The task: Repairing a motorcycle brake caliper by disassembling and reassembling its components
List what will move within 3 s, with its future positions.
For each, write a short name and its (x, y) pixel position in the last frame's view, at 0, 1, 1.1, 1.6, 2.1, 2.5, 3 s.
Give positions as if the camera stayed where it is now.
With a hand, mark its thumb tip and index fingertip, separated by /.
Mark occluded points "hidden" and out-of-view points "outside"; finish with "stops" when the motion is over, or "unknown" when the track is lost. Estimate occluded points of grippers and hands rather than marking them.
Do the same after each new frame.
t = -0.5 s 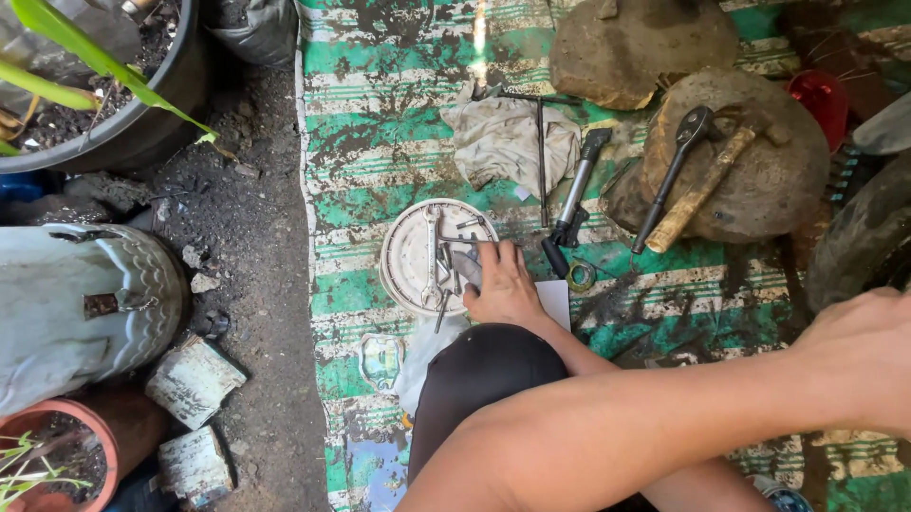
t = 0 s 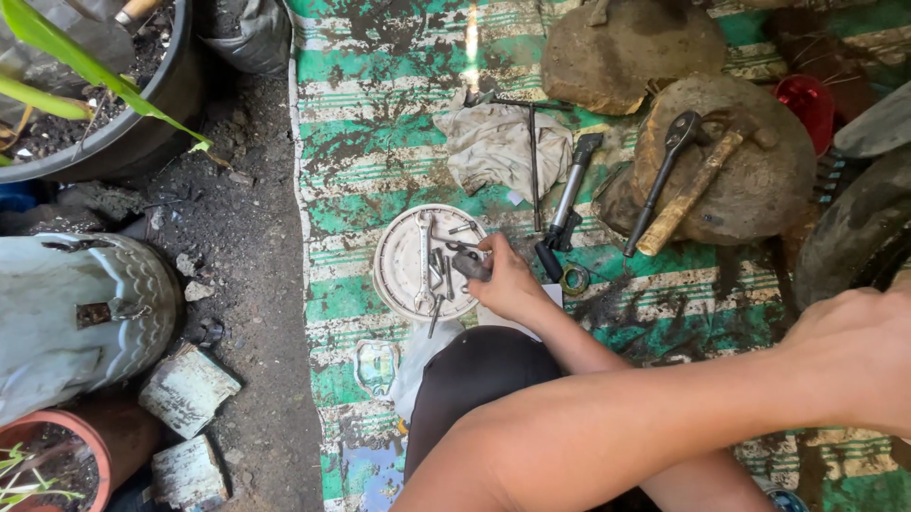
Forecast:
black brake pad: (471, 263) outside outside outside outside outside outside
left hand: outside outside/(896, 286) outside/(898, 292) outside outside/(910, 308) outside/(901, 283) outside
right hand: (477, 284)/(483, 249) outside outside outside outside outside outside

